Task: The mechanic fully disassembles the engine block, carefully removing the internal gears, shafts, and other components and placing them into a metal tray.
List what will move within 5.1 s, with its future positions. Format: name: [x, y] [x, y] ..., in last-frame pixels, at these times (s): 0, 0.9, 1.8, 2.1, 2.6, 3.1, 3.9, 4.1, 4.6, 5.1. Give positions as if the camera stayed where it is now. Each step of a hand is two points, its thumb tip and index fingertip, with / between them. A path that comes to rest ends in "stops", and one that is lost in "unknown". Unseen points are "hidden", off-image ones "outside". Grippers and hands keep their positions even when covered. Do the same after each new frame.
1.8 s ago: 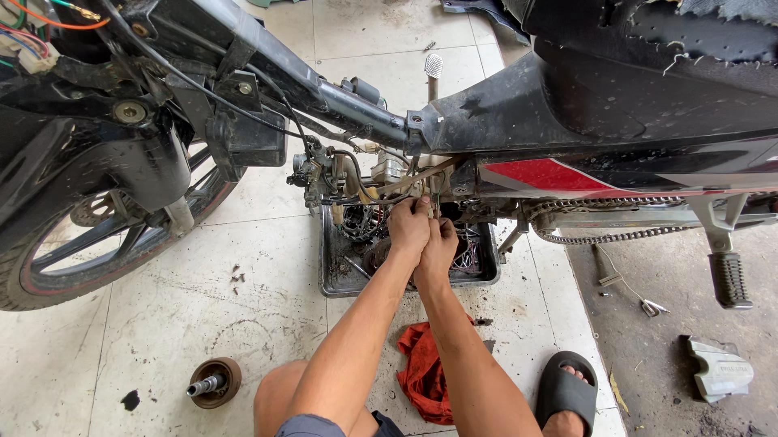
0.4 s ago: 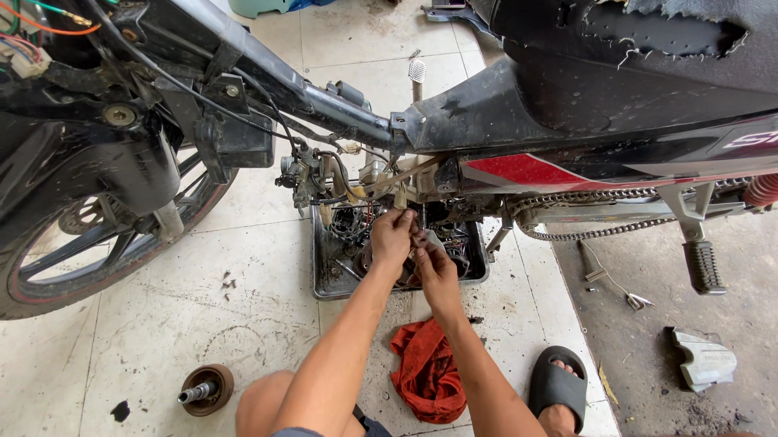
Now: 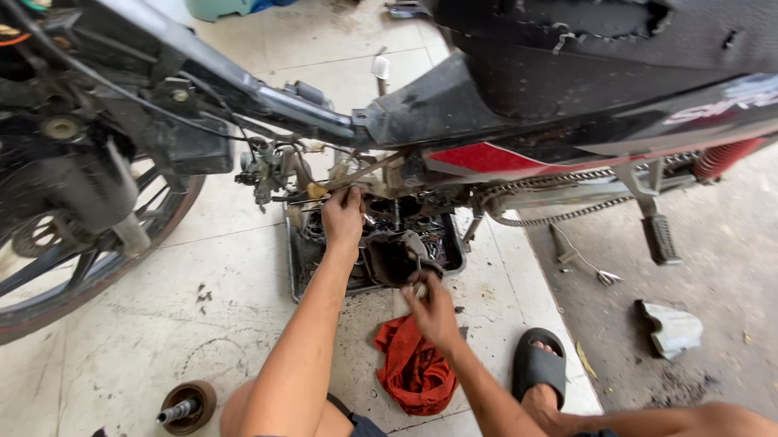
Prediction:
engine side cover with stator and wire: [399, 260] [610, 292] [639, 328] stops
engine crankcase with long studs: [367, 177] [367, 177] [367, 177] [376, 188] [375, 179] [371, 182] [379, 200] [368, 237] [362, 263] [374, 241]
long engine mounting bolt: hidden hidden hidden hidden hidden hidden [498, 277] [492, 305] [448, 301] hidden
left hand: [353, 195]/[367, 199] [339, 215]/[336, 215] [331, 218]/[321, 212] [296, 212]/[313, 204] [290, 178]/[326, 164] [293, 192]/[302, 185] [277, 194]/[294, 171] [292, 219]/[281, 187] [271, 227]/[265, 222] [257, 236]/[265, 243]
right hand: [402, 296]/[407, 289] [610, 284]/[625, 284] [484, 216]/[480, 217] [481, 208]/[481, 211] [477, 218]/[474, 220] [477, 206]/[473, 210] [504, 301]/[495, 313] [501, 327]/[494, 344] [456, 315]/[450, 330] [435, 286]/[429, 297]

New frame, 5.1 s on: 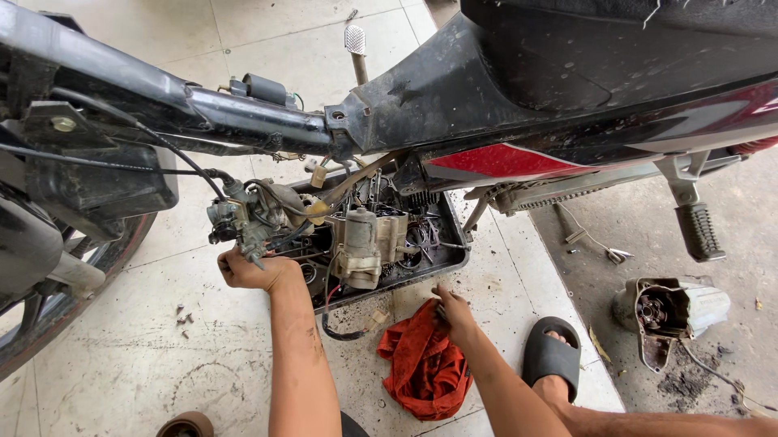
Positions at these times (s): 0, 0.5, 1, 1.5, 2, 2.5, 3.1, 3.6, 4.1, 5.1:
engine crankcase with long studs: [368, 246] [395, 269] [420, 274] [377, 249] [377, 238] [377, 238] [377, 238] [377, 238] hidden hidden
red rag: [424, 363] [424, 363] [424, 363] [424, 363] [424, 363] [445, 373] [476, 393] outside outside outside
left hand: [230, 256]/[241, 263] [316, 260]/[316, 266] [414, 286]/[396, 305] [290, 284]/[287, 308] [254, 262]/[268, 278] [307, 307]/[306, 316] [464, 404]/[452, 383] outside outside outside
right hand: [439, 286]/[432, 297] [420, 282]/[419, 297] [429, 257]/[436, 256] [363, 240]/[377, 230] [454, 343]/[459, 342] [460, 377]/[458, 365] [515, 388]/[510, 377] [460, 391]/[467, 384] [411, 374]/[433, 366] outside

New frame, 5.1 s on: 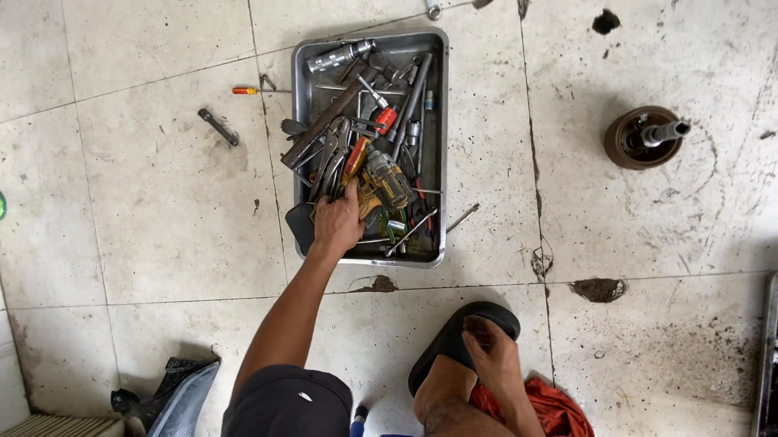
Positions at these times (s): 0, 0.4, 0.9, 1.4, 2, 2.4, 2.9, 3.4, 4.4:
yellow and black impact driver: [374, 192] [520, 296] [603, 343] [586, 338] [587, 332] [561, 309] [547, 330] [572, 335] [569, 338]
steel socket extension bit: [372, 91] [372, 91] [372, 91] [372, 91] [369, 90] [451, 157] [549, 232] [575, 263] [577, 269]
yellow and red screwdriver: [355, 159] [355, 159] [355, 159] [355, 159] [355, 159] [355, 159] [355, 159] [355, 159] [419, 183]
steel locking pliers: [333, 152] [333, 152] [333, 152] [333, 152] [333, 152] [333, 152] [333, 152] [333, 152] [396, 204]
left hand: [365, 231]/[356, 188] [477, 332]/[489, 313] [374, 229]/[371, 218] [362, 203]/[349, 188] [394, 111]/[386, 100] [473, 160]/[473, 157] [546, 244]/[563, 251] [522, 253]/[514, 250] [401, 244]/[381, 214]
right hand: [465, 341]/[465, 327] [497, 307]/[499, 287] [585, 327]/[630, 326] [564, 319]/[590, 308] [566, 320]/[570, 313] [535, 313]/[552, 297] [581, 338]/[558, 295] [538, 328]/[570, 310] [542, 320]/[554, 306]

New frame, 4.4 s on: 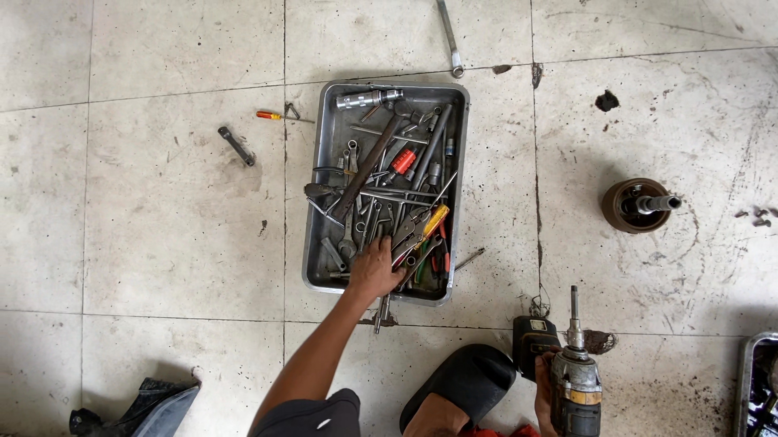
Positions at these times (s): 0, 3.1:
yellow and red screwdriver: [434, 221] [436, 201]
left hand: [406, 277]/[388, 246] [392, 331]/[391, 319]

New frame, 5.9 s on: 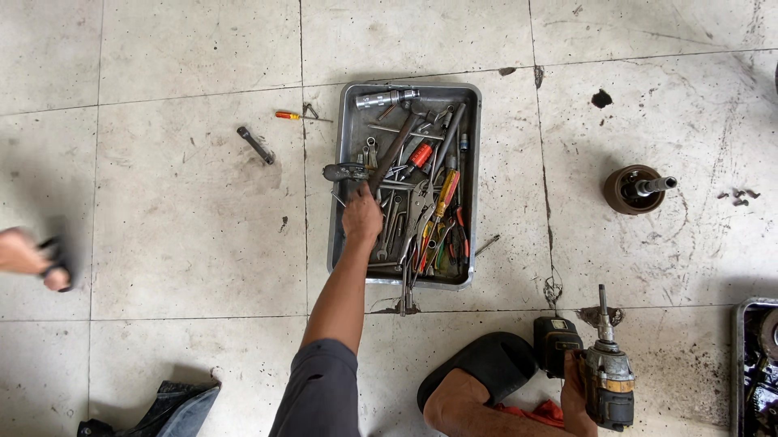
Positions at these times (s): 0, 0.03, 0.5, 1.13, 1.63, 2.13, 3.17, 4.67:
red rag: [535, 413] [535, 413] [535, 413] outside outside outside outside outside
yellow and black impact driver: [601, 379] [600, 378] [607, 380] [607, 376] [548, 332] [556, 325] hidden outside
steel socket extension bit: [603, 312] [603, 311] [610, 313] [611, 309] [549, 270] [595, 274] hidden outside
dark metal hammer: [390, 155] [393, 155] [416, 213] [397, 227] stops
left hand: [381, 213]/[366, 190] [383, 214]/[367, 192] [425, 273]/[403, 253] [394, 296]/[376, 280] [530, 309]/[524, 275] [591, 323]/[580, 294] unknown
right hand: [570, 394]/[583, 382] [570, 394]/[583, 382] [576, 359]/[593, 352] [536, 382]/[566, 367] outside outside outside [514, 344]/[517, 324]

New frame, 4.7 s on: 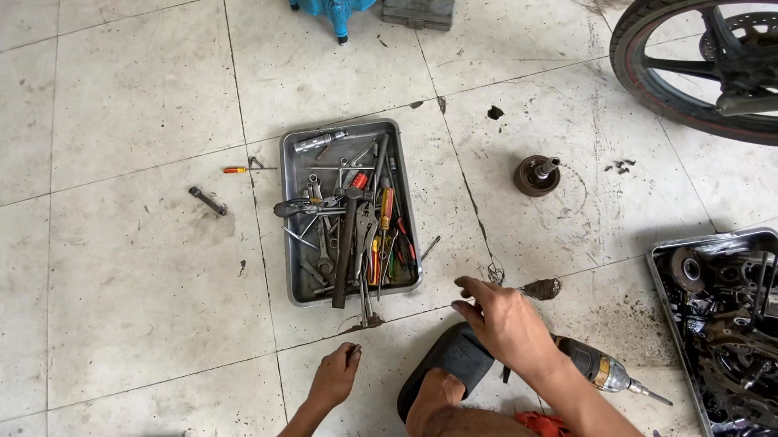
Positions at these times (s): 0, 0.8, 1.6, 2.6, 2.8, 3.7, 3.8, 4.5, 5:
yellow and black impact driver: [590, 365] [558, 365] [591, 415] outside outside outside outside outside outside
steel socket extension bit: [650, 393] [635, 377] [672, 374] outside outside outside outside outside outside
left hand: [359, 355]/[358, 359] [534, 296]/[536, 301] [707, 365]/[710, 374] outside outside outside/[725, 426] outside/[724, 426] outside/[728, 418] outside/[742, 424]
right hand: [462, 310]/[462, 293] [544, 355]/[553, 351] [567, 382]/[586, 392] outside outside outside outside outside outside

